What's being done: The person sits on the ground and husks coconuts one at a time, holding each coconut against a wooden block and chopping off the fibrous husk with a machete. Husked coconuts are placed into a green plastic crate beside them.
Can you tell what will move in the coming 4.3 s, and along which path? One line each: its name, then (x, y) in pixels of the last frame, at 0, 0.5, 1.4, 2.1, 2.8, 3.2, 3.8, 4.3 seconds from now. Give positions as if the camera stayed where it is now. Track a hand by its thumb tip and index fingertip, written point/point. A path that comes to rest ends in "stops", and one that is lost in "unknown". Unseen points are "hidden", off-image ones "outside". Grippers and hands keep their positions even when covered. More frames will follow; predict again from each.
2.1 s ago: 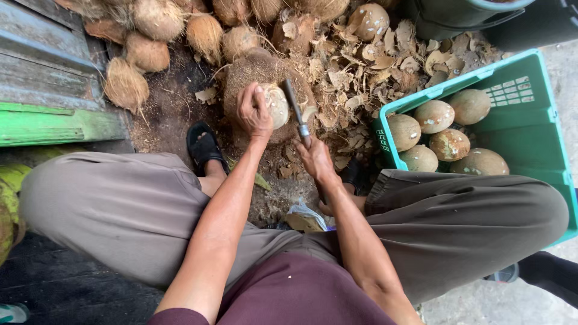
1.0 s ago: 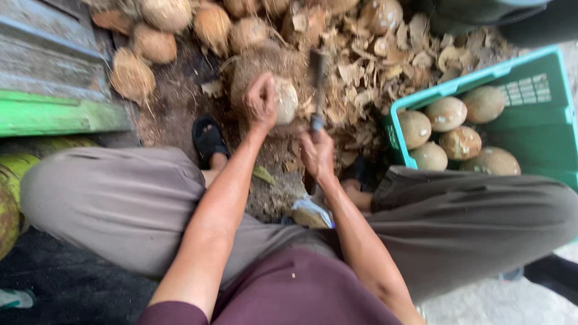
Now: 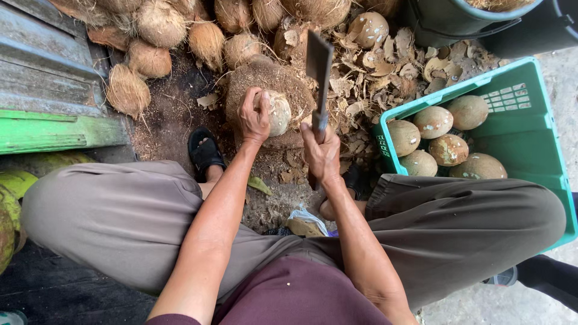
machete with wooden handle: (321, 104) (310, 115) (309, 119) (326, 119) (338, 102) (321, 107) (291, 130) (301, 136)
pale partly shelled coconut: (272, 113) (272, 112) (271, 114) (261, 112) (268, 112) (251, 103) (241, 112) (250, 119)
left hand: (263, 93)/(263, 95) (266, 94)/(264, 94) (269, 97)/(263, 93) (266, 111)/(244, 94) (274, 97)/(255, 92) (247, 89)/(238, 89) (244, 101)/(218, 96) (255, 108)/(239, 100)
right hand: (306, 130)/(311, 143) (299, 133)/(304, 145) (296, 138)/(302, 150) (322, 134)/(322, 140) (325, 125)/(331, 132) (311, 128)/(313, 140) (286, 145)/(294, 154) (296, 148)/(301, 159)

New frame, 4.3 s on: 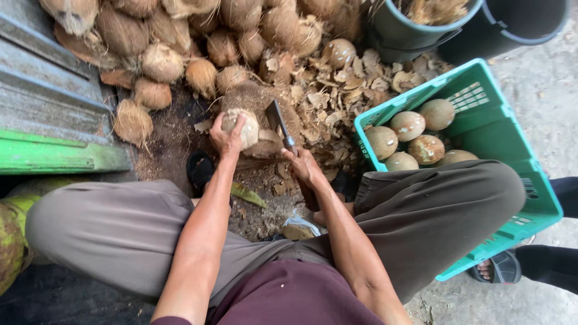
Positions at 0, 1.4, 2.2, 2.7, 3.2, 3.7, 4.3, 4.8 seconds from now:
pale partly shelled coconut: (240, 128) (252, 126) stops
left hand: (243, 116)/(230, 113) (239, 114)/(237, 108) (260, 112)/(238, 104) (261, 113)/(241, 112) (240, 111)/(244, 121) (242, 112)/(242, 116) (242, 109)/(248, 122) (242, 108)/(249, 114)

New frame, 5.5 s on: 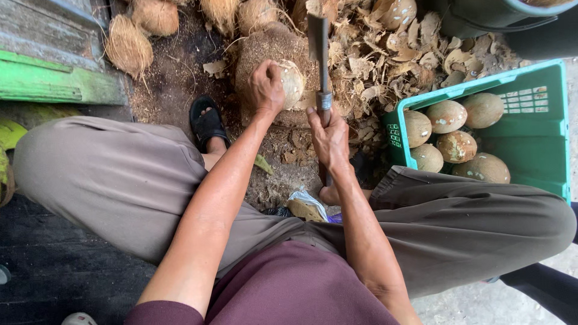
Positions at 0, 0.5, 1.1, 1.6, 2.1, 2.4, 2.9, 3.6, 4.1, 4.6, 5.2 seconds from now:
machete with wooden handle: (324, 88) (316, 96) (317, 98) (334, 83) (331, 85) (314, 104) (324, 109) (313, 105) (314, 104) (321, 102) (315, 103)
right hand: (311, 112)/(316, 124) (305, 114)/(312, 128) (309, 122)/(317, 136) (316, 110)/(322, 123) (317, 110)/(323, 125) (302, 119)/(311, 135) (312, 125)/(321, 139) (304, 118)/(313, 134) (306, 120)/(310, 134) (310, 120)/(319, 130) (308, 122)/(313, 132)

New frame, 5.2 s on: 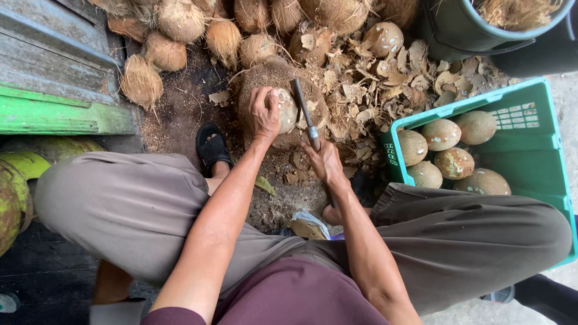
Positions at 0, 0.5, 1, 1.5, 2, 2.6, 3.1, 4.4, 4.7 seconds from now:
machete with wooden handle: (311, 126) (307, 128) (311, 125) (388, 111) (317, 126) stops
pale partly shelled coconut: (277, 109) (275, 106) (267, 97) (267, 101) (280, 109) (280, 113) (274, 119) (456, 191) (456, 191)
left hand: (273, 91)/(273, 93) (295, 113)/(264, 91) (282, 105)/(260, 78) (281, 105)/(264, 84) (286, 94)/(279, 89) (286, 100)/(281, 94) (294, 128)/(277, 98) (411, 117)/(402, 95) (302, 88)/(297, 83)
right hand: (305, 144)/(310, 154) (300, 144)/(308, 154) (306, 141)/(311, 150) (367, 121)/(366, 133) (308, 142)/(312, 147) (312, 139)/(317, 148) (310, 139)/(316, 150) (305, 133)/(314, 143) (306, 137)/(313, 149)

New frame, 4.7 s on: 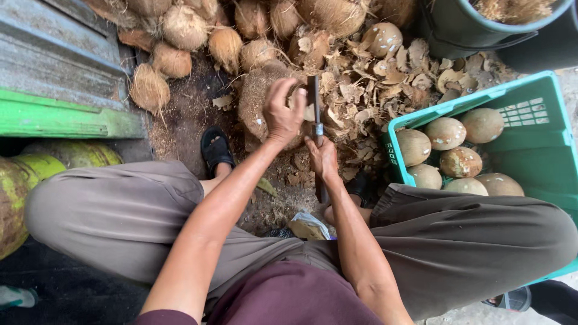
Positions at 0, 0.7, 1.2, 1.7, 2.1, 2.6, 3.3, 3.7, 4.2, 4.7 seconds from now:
machete with wooden handle: (318, 125) (322, 127) (325, 141) (317, 133) (308, 130) (382, 126) (307, 135) (376, 104) (373, 100) (312, 132)
brown fibrous coconut: (149, 88) (149, 88) (151, 90) (163, 109) (204, 77) (270, 105) (270, 104) (276, 104) (279, 105) (273, 107)
left hand: (299, 88)/(295, 84) (176, 102)/(136, 101) (173, 98)/(118, 87) (183, 105)/(141, 109) (225, 94)/(175, 77) (273, 107)/(245, 82) (266, 79)/(251, 76) (257, 83)/(260, 97) (261, 90)/(264, 97) (253, 93)/(258, 100)
right hand: (307, 138)/(314, 150) (308, 139)/(312, 149) (311, 153)/(314, 160) (306, 146)/(313, 155) (296, 150)/(304, 160) (359, 133)/(362, 145) (299, 150)/(306, 152) (339, 126)/(339, 141) (330, 124)/(328, 144) (297, 152)/(303, 162)

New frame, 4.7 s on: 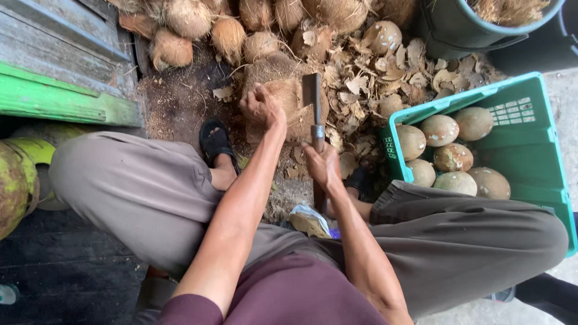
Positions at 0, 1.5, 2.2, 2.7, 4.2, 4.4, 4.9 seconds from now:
machete with wooden handle: (318, 125) (307, 124) (375, 89) (383, 97) (319, 118) (376, 87) (368, 88)
left hand: (260, 86)/(263, 93) (280, 81)/(271, 83) (275, 84)/(267, 94) (280, 89)/(271, 93) (278, 85)/(272, 90) (276, 87)/(274, 93) (275, 89)/(271, 88)
right hand: (303, 143)/(308, 153) (298, 144)/(304, 153) (331, 114)/(331, 132) (334, 116)/(333, 132) (308, 135)/(310, 144) (342, 111)/(338, 131) (334, 114)/(331, 131)

